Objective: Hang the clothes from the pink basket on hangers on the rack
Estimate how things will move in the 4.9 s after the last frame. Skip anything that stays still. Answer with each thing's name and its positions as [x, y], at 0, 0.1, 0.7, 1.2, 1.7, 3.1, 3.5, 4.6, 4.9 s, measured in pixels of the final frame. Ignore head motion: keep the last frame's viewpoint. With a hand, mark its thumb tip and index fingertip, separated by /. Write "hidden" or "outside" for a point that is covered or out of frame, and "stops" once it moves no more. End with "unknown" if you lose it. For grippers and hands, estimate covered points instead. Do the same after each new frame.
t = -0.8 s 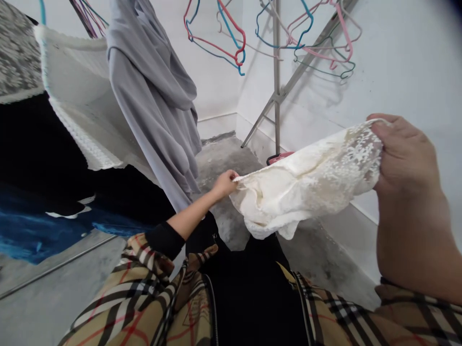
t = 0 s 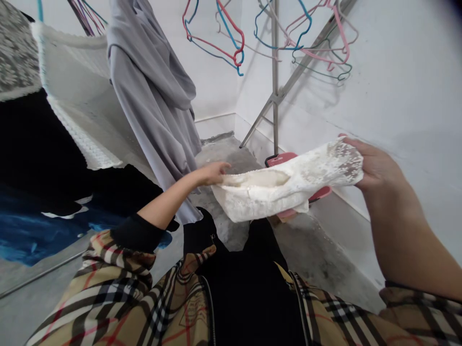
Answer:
white lace top: [285, 185] [282, 192] [279, 203] [252, 193] [229, 206] [211, 196] [226, 179] [257, 226] [244, 211]
red hanger: [214, 34] [214, 34] [214, 34] [214, 34] [214, 34] [246, 57] [249, 178] [263, 185] [283, 212]
left hand: [226, 182]/[234, 169] [242, 191]/[249, 168] [269, 198]/[284, 168] [253, 168]/[247, 145] [226, 173]/[227, 184] [189, 152]/[194, 148] [210, 153]/[213, 151] [254, 207]/[251, 212] [234, 184]/[234, 187]
right hand: [335, 143]/[338, 140] [316, 145]/[317, 141] [276, 147]/[276, 143] [256, 138]/[254, 132] [249, 44]/[248, 44] [270, 96]/[266, 97] [243, 196]/[249, 189] [267, 210]/[274, 209] [292, 211]/[286, 215]

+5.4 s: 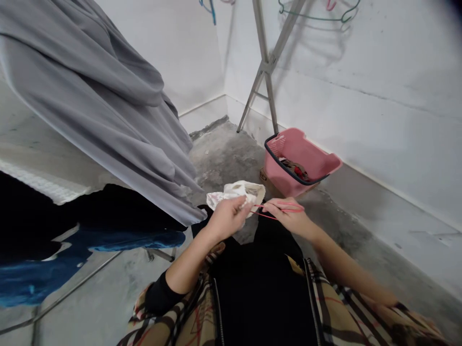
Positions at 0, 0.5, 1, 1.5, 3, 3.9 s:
white lace top: [238, 195] [256, 210] [245, 211] [243, 212] [252, 207] [166, 31]
red hanger: [278, 208] [268, 182] [262, 187] [249, 196] [249, 190] outside
left hand: [252, 204]/[250, 211] [244, 198]/[246, 193] [235, 198]/[237, 194] [215, 203]/[217, 203] [179, 181]/[181, 178] [212, 208]/[211, 198]
right hand: [266, 205]/[265, 217] [275, 194]/[277, 191] [275, 198]/[273, 192] [288, 191]/[283, 187] [324, 192]/[315, 194] outside

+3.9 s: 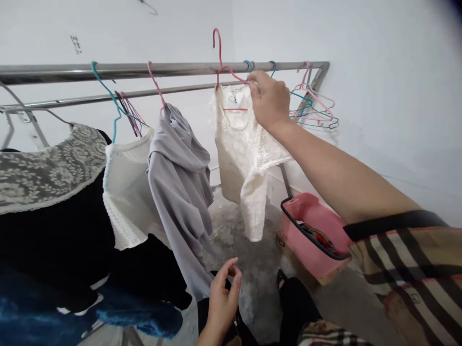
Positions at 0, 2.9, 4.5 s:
white lace top: [245, 154] [248, 165] [248, 165]
red hanger: [232, 88] [238, 135] [238, 135]
red and black patterned garment: [318, 236] [338, 260] hidden
left hand: [239, 273]/[237, 261] [272, 237]/[274, 234] unknown
right hand: [252, 84]/[249, 82] [384, 177]/[370, 186] [271, 290]/[262, 262]

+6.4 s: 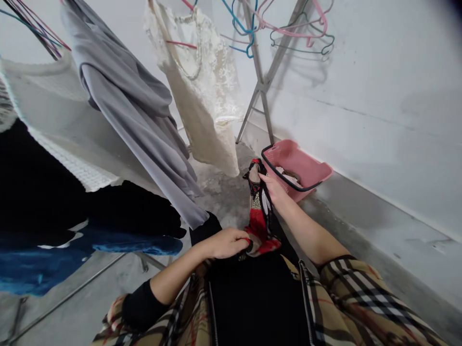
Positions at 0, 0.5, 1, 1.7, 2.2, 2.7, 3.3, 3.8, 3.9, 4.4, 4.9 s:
red and black patterned garment: [258, 216] [248, 190] [244, 199] [243, 201] [242, 202] [244, 206] [236, 195] [247, 198] [249, 198] [252, 203] [257, 207]
left hand: [248, 247]/[248, 251] [243, 184]/[232, 172] [241, 174]/[233, 166] [241, 163]/[238, 169] [243, 170]/[240, 174] [247, 176]/[244, 179] [212, 153]/[209, 159] [207, 165]/[205, 168] [207, 166]/[204, 169] [222, 186]/[219, 181] [222, 209]/[216, 212]
right hand: [254, 172]/[251, 172] [250, 177]/[246, 170] [246, 177]/[238, 167] [255, 172]/[248, 175] [250, 176]/[244, 175] [249, 181]/[244, 177] [267, 203]/[263, 194] [283, 180]/[280, 180] [283, 175]/[281, 176] [285, 166]/[283, 168] [284, 175]/[277, 176]

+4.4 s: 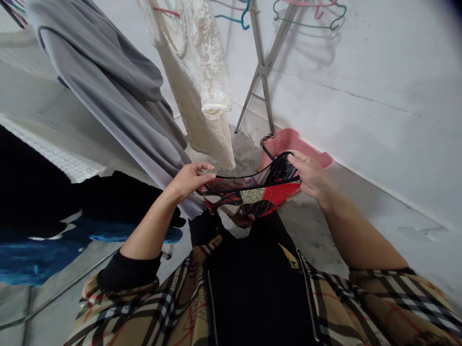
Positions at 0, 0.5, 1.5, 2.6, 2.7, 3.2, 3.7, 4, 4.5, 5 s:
red and black patterned garment: [249, 194] [254, 198] [247, 187] [247, 179] [247, 179] [247, 175] [241, 178] [238, 186] [224, 196] [246, 194]
left hand: [217, 177]/[215, 172] [218, 200]/[212, 203] [209, 158]/[214, 154] [197, 149]/[198, 140] [196, 145]/[198, 137] [196, 136]/[197, 139] [204, 143]/[206, 144] [215, 148]/[218, 147] [231, 156]/[234, 152] [231, 167]/[223, 164]
right hand: [283, 156]/[282, 158] [283, 165]/[275, 166] [287, 167]/[279, 164] [295, 159]/[287, 155] [294, 155]/[284, 149] [292, 145]/[283, 140] [291, 154]/[289, 145] [275, 167]/[267, 162] [245, 179]/[240, 170] [234, 158]/[231, 165]

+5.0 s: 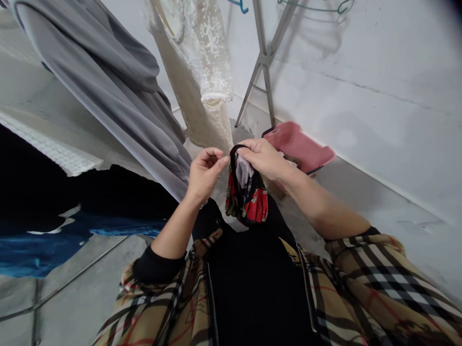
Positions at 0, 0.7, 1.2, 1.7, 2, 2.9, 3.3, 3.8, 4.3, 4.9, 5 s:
red and black patterned garment: [247, 187] [241, 189] [229, 179] [217, 176] [215, 183] [238, 191] [236, 191] [240, 180] [208, 185] [176, 200] [175, 200]
blue hanger: [239, 6] [239, 6] [239, 6] [239, 6] [239, 6] [239, 6] [239, 6] [239, 6] [239, 6] outside outside
left hand: [232, 159]/[223, 156] [235, 185]/[232, 176] [199, 152]/[201, 160] [161, 113]/[172, 123] [145, 118]/[149, 134] [204, 181]/[186, 198] [200, 189]/[194, 191] [185, 167]/[190, 160] [191, 162]/[184, 169] [182, 162]/[181, 175] [181, 161]/[181, 175]
right hand: [235, 151]/[232, 158] [258, 124]/[255, 117] [257, 148]/[262, 158] [262, 178]/[267, 189] [267, 172]/[264, 175] [278, 170]/[277, 169] [286, 157]/[283, 158] [299, 146]/[289, 143] [264, 110]/[262, 114] outside outside

